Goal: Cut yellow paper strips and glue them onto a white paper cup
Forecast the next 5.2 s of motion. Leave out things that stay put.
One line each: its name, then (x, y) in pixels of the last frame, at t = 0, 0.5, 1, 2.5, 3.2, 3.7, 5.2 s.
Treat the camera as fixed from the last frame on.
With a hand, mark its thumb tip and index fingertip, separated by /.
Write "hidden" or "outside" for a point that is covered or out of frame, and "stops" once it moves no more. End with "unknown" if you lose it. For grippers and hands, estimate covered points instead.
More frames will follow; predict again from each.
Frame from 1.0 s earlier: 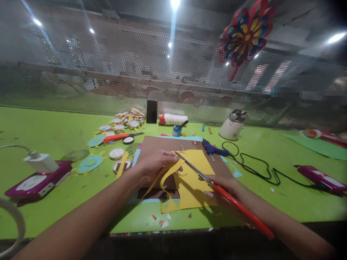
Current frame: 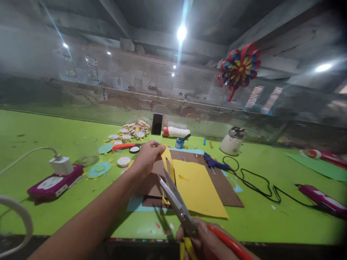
red and yellow handled scissors: (211, 220) (182, 256) outside outside (216, 194) (215, 191) (215, 191)
small yellow paper strip: (168, 162) (167, 181) (158, 226) (174, 229) (180, 167) (186, 163) (189, 168)
left hand: (167, 147)/(163, 147) (166, 170)/(158, 171) (156, 225)/(148, 227) (173, 226)/(167, 230) (180, 165)/(177, 163) (187, 164)/(183, 165) (188, 166)/(189, 169)

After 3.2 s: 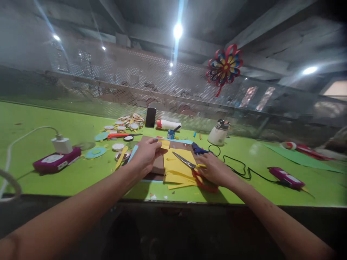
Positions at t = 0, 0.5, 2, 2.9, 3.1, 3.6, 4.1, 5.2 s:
small yellow paper strip: (164, 144) (171, 143) (173, 147) (174, 149) (173, 151) (174, 151) stops
left hand: (165, 143)/(162, 141) (172, 144)/(168, 145) (172, 146)/(173, 148) (174, 149)/(178, 151) (175, 150)/(179, 153) (176, 148)/(179, 154) (180, 153)/(179, 156) (176, 152)/(176, 156)
right hand: (196, 166)/(193, 160) (176, 147)/(174, 147) (178, 151)/(176, 153) stops

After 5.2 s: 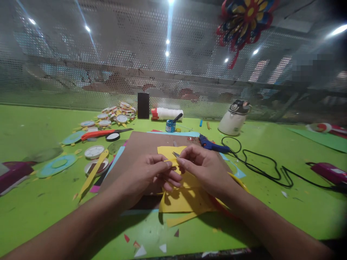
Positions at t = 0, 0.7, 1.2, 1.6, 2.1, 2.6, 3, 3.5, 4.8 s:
left hand: (177, 163)/(177, 169) (176, 163)/(177, 168) (177, 163)/(177, 168) (182, 164)/(177, 169) (178, 163)/(177, 169) (180, 163)/(175, 170) (184, 164)/(177, 172) (178, 164)/(175, 173) (171, 165)/(169, 170)
right hand: (178, 161)/(181, 163) (179, 154)/(178, 155) (176, 162)/(180, 169) (175, 163)/(183, 171) (175, 163)/(180, 170) (175, 161)/(179, 168) (175, 163)/(182, 172) (174, 162)/(182, 173) (179, 166)/(174, 167)

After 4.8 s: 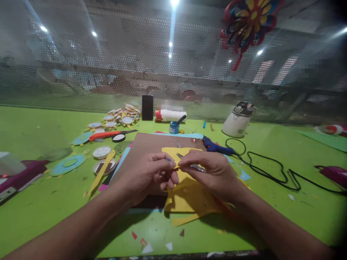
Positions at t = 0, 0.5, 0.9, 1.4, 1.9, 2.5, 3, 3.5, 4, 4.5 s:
small yellow paper strip: (176, 167) (181, 169) (184, 172) (184, 167) (184, 166) (184, 167) (184, 166) (182, 167) (181, 169) (180, 164)
left hand: (177, 165)/(175, 170) (183, 169)/(180, 177) (187, 170)/(183, 182) (189, 168)/(186, 182) (188, 169)/(186, 180) (188, 169)/(183, 177) (186, 167)/(185, 176) (185, 165)/(182, 174) (188, 166)/(179, 174) (183, 163)/(177, 170)
right hand: (184, 167)/(180, 167) (188, 170)/(187, 170) (186, 170)/(188, 171) (186, 167)/(188, 165) (185, 164)/(188, 160) (185, 163)/(186, 160) (186, 160)/(185, 167) (182, 162)/(185, 170) (182, 160)/(185, 171) (183, 156)/(187, 167)

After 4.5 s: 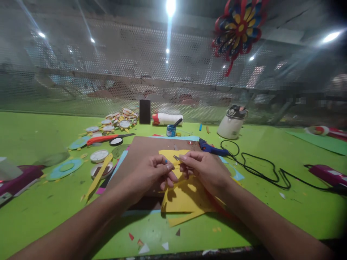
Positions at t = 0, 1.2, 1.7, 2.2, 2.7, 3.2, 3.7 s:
small yellow paper strip: (176, 165) (174, 165) (174, 166) (176, 163) (171, 164) (164, 156) (160, 149)
left hand: (178, 164)/(173, 171) (177, 166)/(172, 169) (175, 165)/(171, 168) (176, 162)/(175, 162) (172, 159)/(169, 162) (167, 155)/(163, 159) (163, 149)/(162, 152)
right hand: (179, 157)/(182, 168) (175, 162)/(178, 170) (176, 167)/(178, 170) (178, 162)/(179, 166) (190, 148)/(190, 152) (189, 156)/(190, 162) (222, 198)/(201, 175)

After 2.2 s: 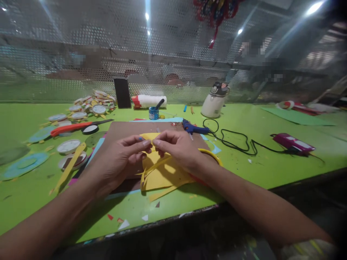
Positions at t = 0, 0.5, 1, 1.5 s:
small yellow paper strip: (152, 145) (147, 146) (138, 139) (131, 131)
left hand: (152, 144)/(152, 144) (148, 142)/(145, 145) (142, 138)/(138, 142) (134, 132)/(135, 135)
right hand: (154, 143)/(155, 147) (168, 128)/(168, 133) (168, 137)/(169, 143) (199, 172)/(182, 154)

